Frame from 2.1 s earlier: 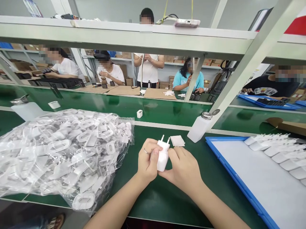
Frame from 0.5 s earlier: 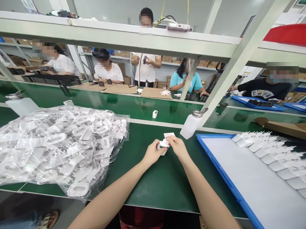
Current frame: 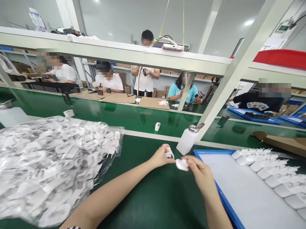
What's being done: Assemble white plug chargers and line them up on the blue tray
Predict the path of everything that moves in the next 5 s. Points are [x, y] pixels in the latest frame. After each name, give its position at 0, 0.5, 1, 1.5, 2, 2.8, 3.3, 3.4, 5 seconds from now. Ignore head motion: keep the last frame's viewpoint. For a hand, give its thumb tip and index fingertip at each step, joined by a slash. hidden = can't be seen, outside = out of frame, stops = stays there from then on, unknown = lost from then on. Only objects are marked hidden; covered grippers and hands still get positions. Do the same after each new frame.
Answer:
white two-pin plug cap: [182, 165] [180, 159] [165, 161] [155, 163] [155, 163] [158, 162] [155, 165] [155, 164] hidden
white charger housing: [157, 127] [163, 128] [155, 165] [153, 168] [153, 169] [155, 168] [154, 172] [154, 171] hidden
left hand: [172, 155]/[168, 145] [163, 128]/[161, 128] [153, 167]/[154, 161] [155, 170]/[156, 161] [155, 169]/[156, 161] [153, 170]/[153, 164] [152, 173]/[153, 167] [152, 173]/[154, 166] [162, 161]/[161, 151]
right hand: [189, 158]/[184, 160] [184, 154]/[178, 157] [168, 157]/[165, 157] [158, 159]/[155, 160] [157, 159]/[154, 160] [160, 166]/[159, 165] [159, 171]/[157, 167] [159, 171]/[157, 168] [246, 166]/[247, 167]

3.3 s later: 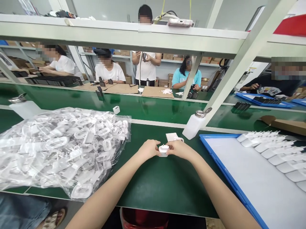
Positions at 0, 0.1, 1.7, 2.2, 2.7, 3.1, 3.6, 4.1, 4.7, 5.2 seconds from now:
white charger housing: [116, 109] [116, 109] [116, 109] [116, 109] [116, 109] [116, 109] [153, 119] [138, 149] [130, 148] [145, 145]
white two-pin plug cap: hidden hidden hidden hidden hidden hidden hidden hidden [141, 127] [160, 140]
left hand: [161, 154]/[162, 149] [162, 154]/[162, 149] [170, 144]/[168, 136] unknown
right hand: [167, 152]/[165, 149] [167, 152]/[165, 150] [251, 146]/[252, 147] [254, 199]/[256, 191] [175, 166]/[176, 160] [156, 156]/[153, 153] [157, 141]/[154, 141] [117, 145]/[119, 136] [140, 128]/[140, 127] [162, 140]/[161, 138]

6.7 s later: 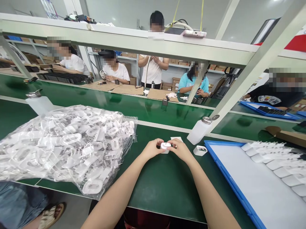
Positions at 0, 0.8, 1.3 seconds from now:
left hand: [165, 151]/[165, 143] [164, 151]/[162, 148] [165, 152]/[163, 153]
right hand: [168, 147]/[166, 143] [169, 149]/[168, 147] [169, 151]/[167, 149]

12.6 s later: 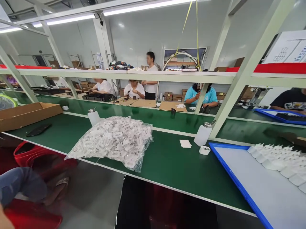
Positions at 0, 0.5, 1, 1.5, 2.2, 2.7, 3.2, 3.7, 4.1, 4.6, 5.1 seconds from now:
white charger housing: hidden hidden [140, 113] [140, 113] [140, 113] [140, 113] [181, 110] [177, 132] [176, 133] stops
white two-pin plug cap: hidden hidden hidden hidden [174, 138] [181, 140] [181, 139] [180, 141] [178, 143] stops

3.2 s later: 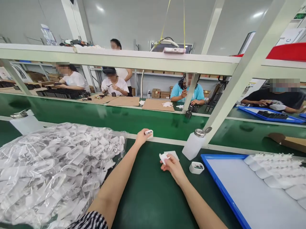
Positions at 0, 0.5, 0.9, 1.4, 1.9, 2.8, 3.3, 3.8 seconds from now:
white charger housing: [149, 134] [149, 170] [147, 170] [147, 171] [147, 175] [134, 206] [300, 205] hidden
white two-pin plug cap: [164, 158] [162, 162] [159, 165] [159, 165] [159, 166] [162, 169] [296, 195] hidden
left hand: [150, 135]/[148, 132] [159, 174]/[160, 161] [159, 172]/[159, 161] [157, 172]/[158, 163] [156, 173]/[158, 167] [151, 176]/[152, 169] [128, 156]/[124, 157] [122, 156]/[125, 151]
right hand: [165, 158]/[165, 158] [163, 162]/[163, 160] [160, 165]/[160, 164] [160, 170]/[158, 165] [161, 172]/[159, 168] [162, 176]/[163, 171] [286, 200]/[287, 191] [277, 192]/[275, 192]

